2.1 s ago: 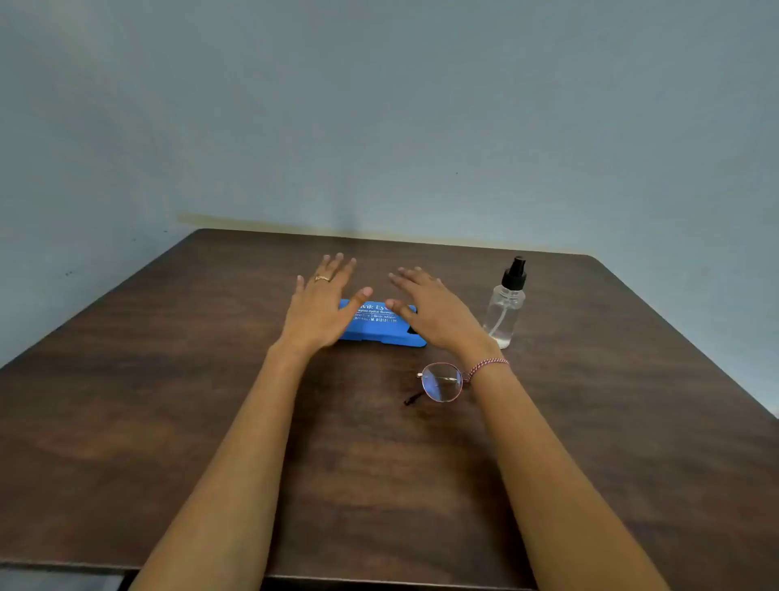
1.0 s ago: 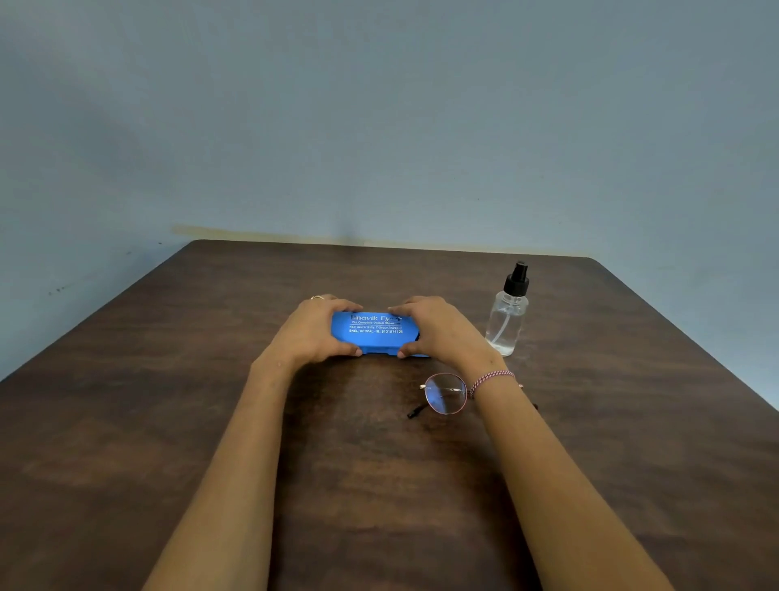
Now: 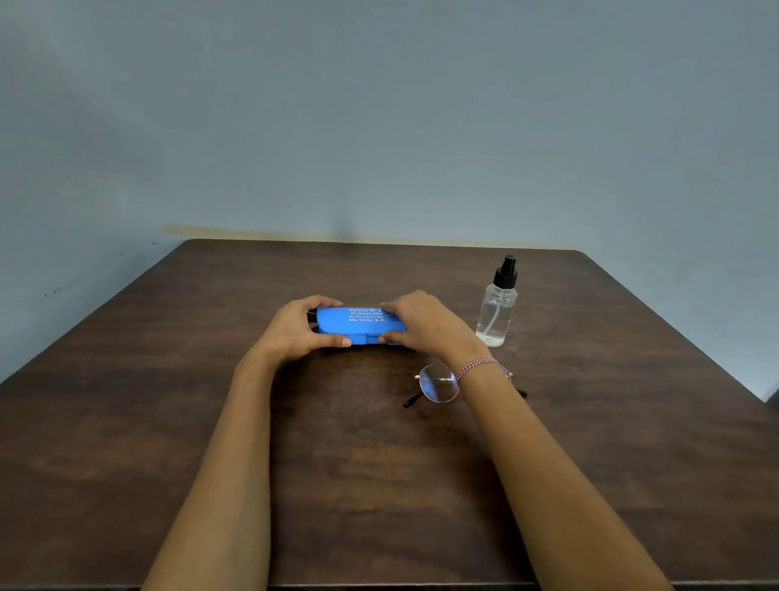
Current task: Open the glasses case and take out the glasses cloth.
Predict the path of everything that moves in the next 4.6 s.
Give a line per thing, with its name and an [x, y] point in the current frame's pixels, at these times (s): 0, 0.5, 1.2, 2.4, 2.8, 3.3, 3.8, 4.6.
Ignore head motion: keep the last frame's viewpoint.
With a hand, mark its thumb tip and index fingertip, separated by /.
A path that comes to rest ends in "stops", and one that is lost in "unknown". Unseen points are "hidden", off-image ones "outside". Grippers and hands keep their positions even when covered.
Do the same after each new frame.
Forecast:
blue glasses case: [369, 325] [322, 334] [303, 339] [323, 334] [312, 324] [310, 325] [312, 332] [312, 332]
yellow glasses cloth: hidden hidden [243, 364] [243, 364] [243, 364] [243, 364] [243, 364] [267, 355]
left hand: [351, 343]/[343, 304] [298, 352]/[294, 312] [287, 358]/[283, 307] [288, 359]/[281, 300] [285, 352]/[275, 301] [286, 346]/[278, 301] [287, 306]/[282, 308] [284, 326]/[288, 324]
right hand: [379, 335]/[386, 311] [344, 326]/[338, 295] [321, 324]/[322, 299] [387, 298]/[394, 306] [378, 289]/[385, 299] [384, 299]/[388, 290] [378, 319]/[377, 309] [380, 323]/[383, 319]

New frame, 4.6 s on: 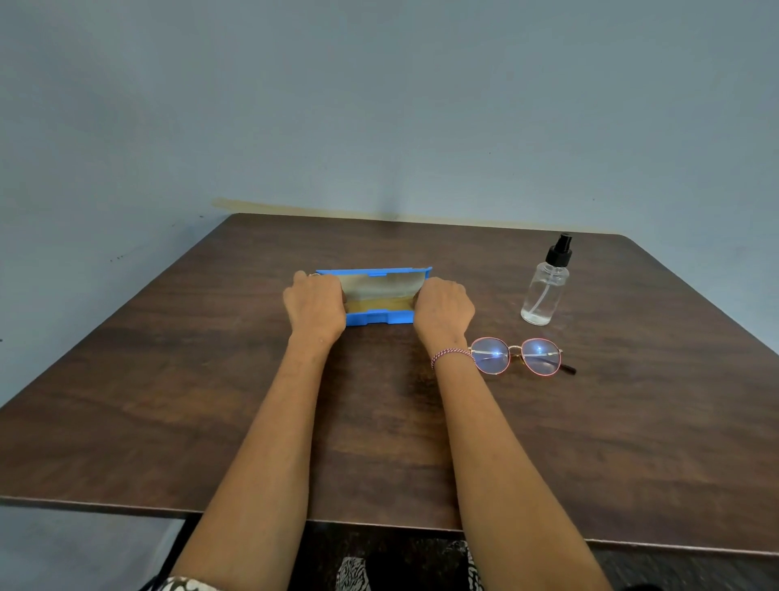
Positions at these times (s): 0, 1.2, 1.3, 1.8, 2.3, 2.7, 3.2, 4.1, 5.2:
yellow glasses cloth: [377, 305] [381, 290] [380, 288] [380, 276] [397, 277] [421, 281] [421, 294] [438, 294] [407, 362]
left hand: [336, 297]/[338, 295] [347, 289]/[341, 282] [344, 290]/[340, 281] [344, 273]/[342, 268] [371, 281]/[377, 271] [401, 281]/[402, 283] [385, 273]/[393, 273] [416, 299]/[408, 254] [388, 347]/[386, 336]
right hand: [428, 297]/[430, 294] [413, 282]/[416, 282] [411, 281]/[414, 281] [419, 269]/[425, 258] [421, 246]/[437, 230] [419, 246]/[438, 224] [409, 311]/[417, 294] [423, 299]/[424, 272] [406, 357]/[409, 339]

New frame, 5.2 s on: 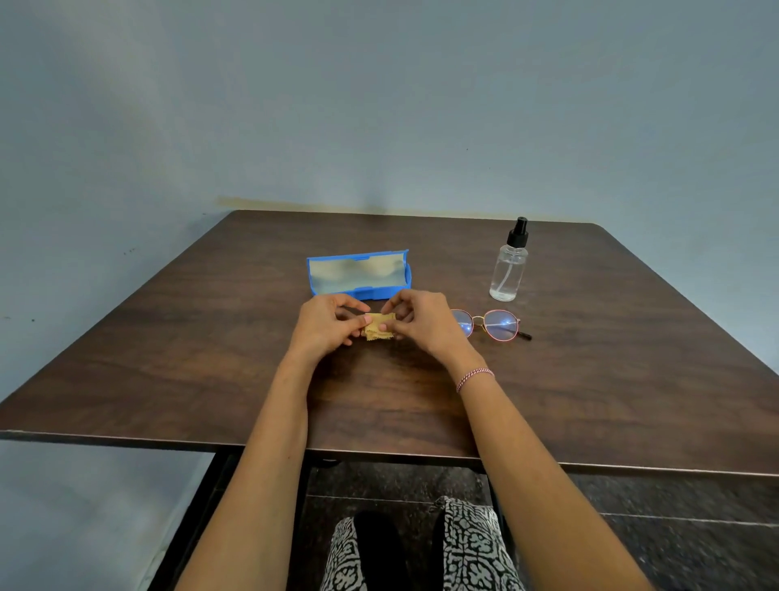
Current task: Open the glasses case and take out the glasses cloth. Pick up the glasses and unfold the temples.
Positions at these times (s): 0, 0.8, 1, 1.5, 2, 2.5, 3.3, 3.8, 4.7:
round metal-frame glasses: [478, 323] [478, 323] [478, 323] [478, 323] [482, 322] [475, 288] [465, 284] [478, 291] [479, 292]
left hand: [367, 320]/[366, 310] [370, 311]/[366, 313] [376, 295]/[374, 296] [470, 301]/[471, 295] [486, 309]/[485, 304] [468, 283]/[470, 279] [464, 287]/[454, 262] [439, 258]/[451, 266] [430, 272]/[443, 269]
right hand: [382, 327]/[385, 312] [383, 312]/[386, 311] [404, 292]/[407, 292] [490, 294]/[491, 292] [494, 298]/[494, 296] [529, 282]/[518, 275] [476, 291]/[477, 288] [491, 283]/[491, 283] [540, 262]/[538, 262]

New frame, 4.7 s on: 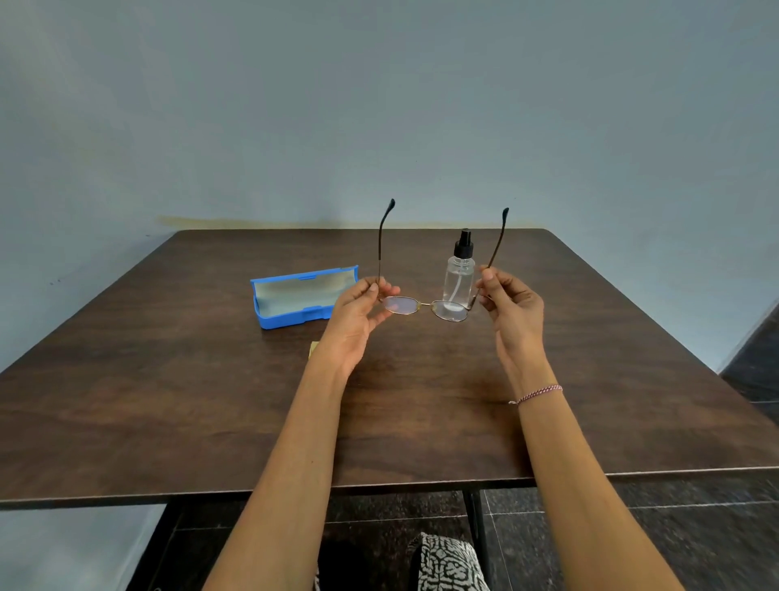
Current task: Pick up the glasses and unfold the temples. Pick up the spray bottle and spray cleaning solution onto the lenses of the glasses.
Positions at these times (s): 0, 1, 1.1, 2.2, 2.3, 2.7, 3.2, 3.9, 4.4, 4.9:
round metal-frame glasses: [426, 306] [414, 291] [409, 287] [418, 277] [420, 276] [423, 272] [416, 268] [397, 258] [403, 260] [407, 263]
clear spray bottle with black nozzle: [459, 273] [459, 273] [459, 273] [475, 275] [475, 275] [477, 275] [475, 276] [473, 285] [431, 295] [429, 294]
left hand: [377, 288]/[389, 285] [369, 279]/[372, 275] [363, 277]/[367, 274] [377, 271]/[381, 273] [379, 271]/[384, 273] [402, 280]/[391, 268] [405, 282]/[391, 259] [389, 278]/[371, 256] [397, 284]/[377, 254] [400, 292]/[384, 257]
right hand: [483, 273]/[481, 273] [481, 258]/[495, 234] [462, 261]/[495, 222] [458, 261]/[480, 234] [456, 258]/[474, 240] [449, 268]/[468, 245] [454, 261]/[471, 237] [457, 257]/[441, 252] [412, 295]/[404, 250] [409, 295]/[401, 250]

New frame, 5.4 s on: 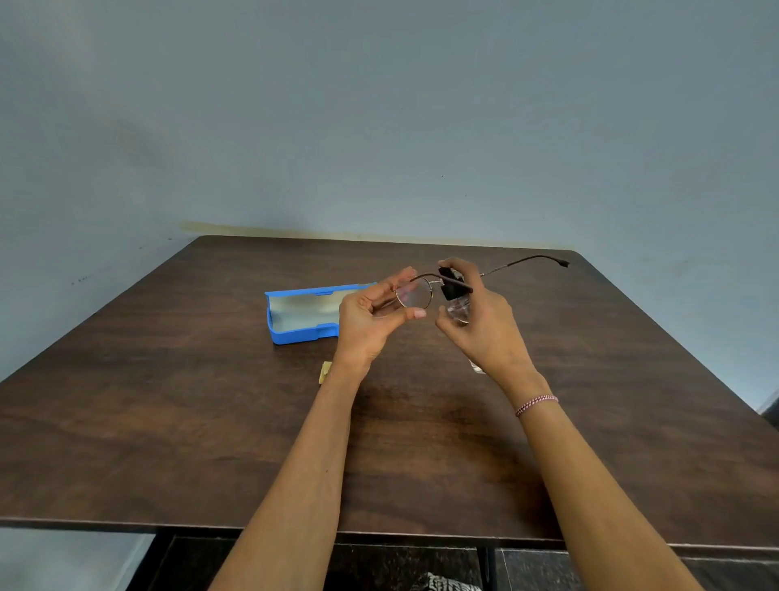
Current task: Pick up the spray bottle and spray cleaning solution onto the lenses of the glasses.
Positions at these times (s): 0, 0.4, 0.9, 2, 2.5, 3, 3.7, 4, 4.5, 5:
round metal-frame glasses: [435, 285] [423, 277] [424, 278] [419, 276] [414, 271] [419, 276] [409, 274] [409, 277] [420, 284] [380, 278]
clear spray bottle with black nozzle: [464, 316] [453, 319] [448, 322] [470, 311] [478, 313] [480, 312] [483, 309] [493, 305] [506, 318] [507, 320]
left hand: [422, 317]/[408, 273] [413, 307]/[389, 262] [414, 303]/[392, 262] [409, 303]/[392, 269] [400, 298]/[384, 264] [406, 302]/[390, 265] [395, 293]/[380, 266] [396, 293]/[381, 268] [402, 298]/[390, 274] [361, 292]/[348, 270]
right hand: [440, 314]/[442, 263] [433, 320]/[425, 269] [429, 326]/[419, 276] [447, 305]/[452, 255] [456, 307]/[460, 264] [460, 304]/[464, 258] [454, 295]/[479, 248] [471, 292]/[490, 278] [486, 316]/[508, 289] [529, 299]/[581, 274]

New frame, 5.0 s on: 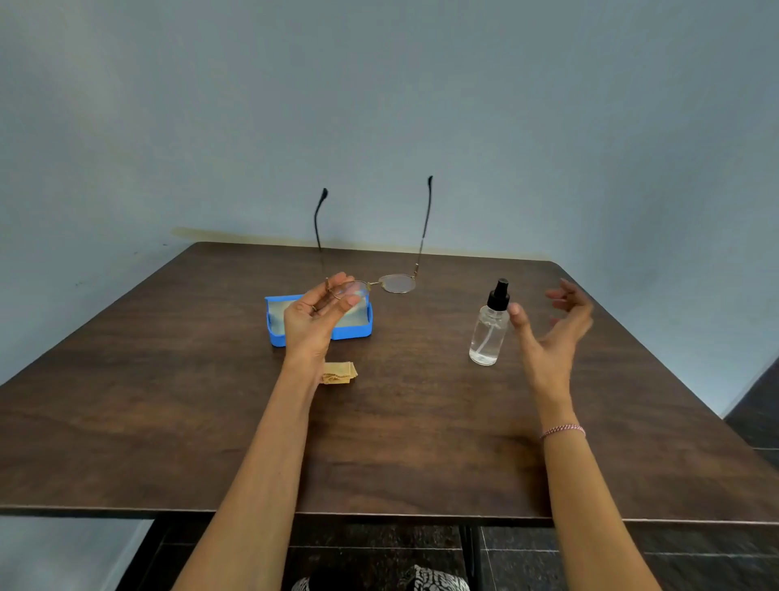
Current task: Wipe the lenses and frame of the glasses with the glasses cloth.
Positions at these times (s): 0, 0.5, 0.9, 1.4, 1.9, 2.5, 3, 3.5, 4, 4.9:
yellow glasses cloth: [337, 373] [337, 373] [332, 382] [378, 306] [366, 320] [366, 317] [366, 319] [365, 317] [368, 317] [373, 312]
round metal-frame glasses: [374, 285] [342, 293] [353, 296] [378, 308] [381, 311] [381, 312] [381, 311] stops
left hand: [357, 298]/[345, 278] [327, 309]/[314, 289] [338, 313]/[325, 289] [368, 330]/[355, 297] [377, 341]/[364, 293] [373, 339]/[363, 290] [381, 339]/[367, 292] [373, 333]/[365, 292] stops
right hand: [508, 306]/[554, 284] [329, 362]/[329, 350] [329, 381]/[333, 370] [387, 315]/[381, 297] [384, 325]/[370, 308] [379, 325]/[370, 305] [386, 323]/[368, 307] [378, 321]/[365, 315] [369, 324]/[363, 305] [377, 319]/[384, 307]

